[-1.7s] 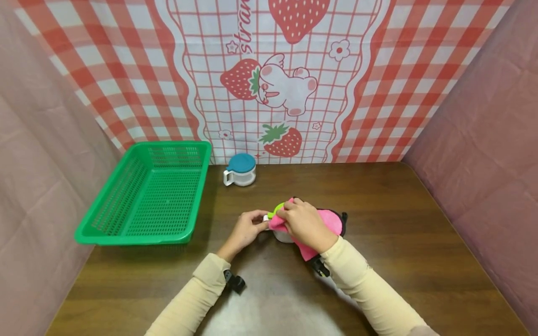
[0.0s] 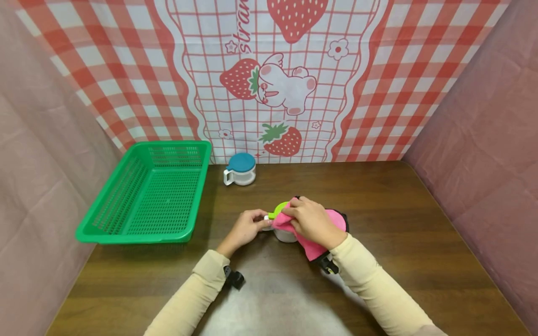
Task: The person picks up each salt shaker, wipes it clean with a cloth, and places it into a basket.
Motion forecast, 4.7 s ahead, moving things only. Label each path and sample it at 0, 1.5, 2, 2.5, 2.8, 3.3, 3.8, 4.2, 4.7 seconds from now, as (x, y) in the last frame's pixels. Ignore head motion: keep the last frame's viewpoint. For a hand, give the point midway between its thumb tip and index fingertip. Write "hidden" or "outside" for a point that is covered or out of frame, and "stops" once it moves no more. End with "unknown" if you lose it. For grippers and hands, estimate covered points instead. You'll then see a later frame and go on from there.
salt shaker with lime green lid: (284, 222) (283, 215) (277, 211) (275, 209) (273, 208) (269, 203) (262, 197) (249, 187) (236, 177)
pink cloth: (310, 235) (333, 242) (335, 243) (336, 244) (336, 245) (330, 238) stops
left hand: (277, 220) (272, 216) (267, 213) (264, 211) (262, 211) (255, 207) (248, 200) (235, 191) (222, 181)
right hand: (291, 215) (314, 218) (318, 220) (320, 220) (319, 220) (319, 213) stops

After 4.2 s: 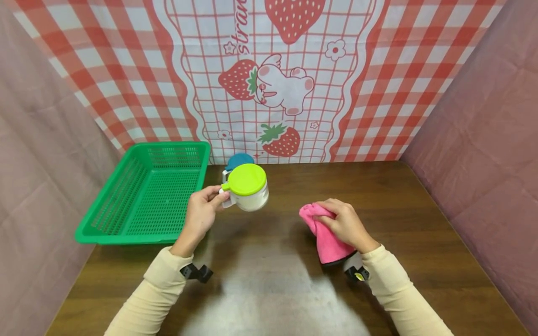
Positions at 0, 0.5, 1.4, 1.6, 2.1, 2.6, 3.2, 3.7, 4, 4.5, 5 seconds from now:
salt shaker with lime green lid: (248, 187) (235, 177) (212, 160) (208, 158) (195, 153) (183, 151) (172, 148) (164, 144) (160, 144) (153, 146) (153, 151)
left hand: (234, 191) (220, 180) (199, 166) (195, 164) (184, 161) (173, 158) (163, 155) (155, 150) (151, 149) (147, 153) (146, 157)

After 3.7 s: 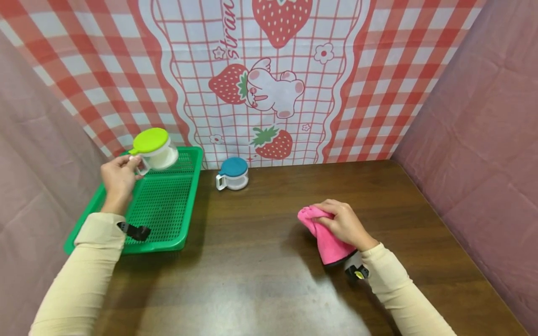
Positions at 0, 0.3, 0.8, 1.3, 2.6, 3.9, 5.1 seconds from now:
salt shaker with lime green lid: (155, 149) (150, 150) (145, 152) (145, 157) (150, 171) (150, 176) (152, 175)
left hand: (146, 156) (142, 155) (138, 159) (137, 163) (141, 174) (138, 181) (138, 181)

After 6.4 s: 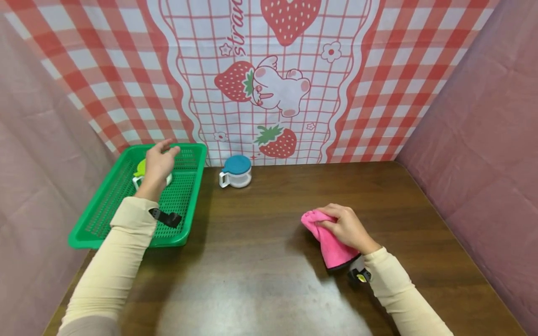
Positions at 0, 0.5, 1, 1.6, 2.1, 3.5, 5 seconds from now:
left hand: (180, 141) (195, 145) (208, 151) (219, 157) (227, 164) (228, 171) (233, 174)

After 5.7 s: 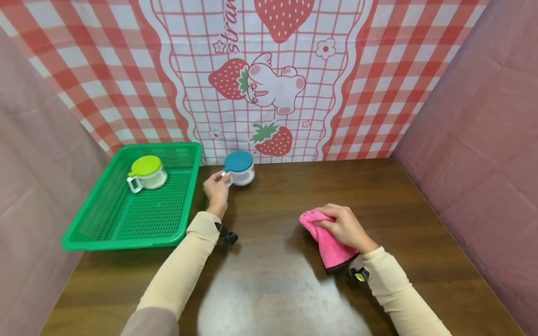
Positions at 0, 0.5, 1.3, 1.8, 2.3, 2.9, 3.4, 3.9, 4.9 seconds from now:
salt shaker with blue lid: (240, 168) (250, 172) (268, 195) (273, 202) stops
left hand: (234, 172) (243, 175) (258, 196) (263, 202) (263, 205) stops

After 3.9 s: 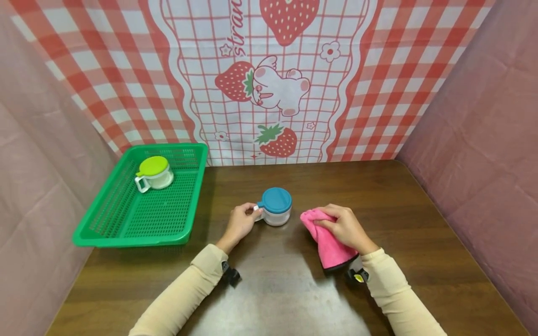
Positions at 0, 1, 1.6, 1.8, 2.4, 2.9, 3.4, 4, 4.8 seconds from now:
pink cloth: (329, 241) (325, 240) (318, 235) (315, 235) (300, 232) (296, 231) (293, 233) (293, 239) (299, 240)
left hand: (266, 208) (268, 208) (272, 206) stops
right hand: (318, 216) (315, 215) (310, 209) (309, 208) (297, 205) (296, 205) (295, 207) (292, 216) (297, 216)

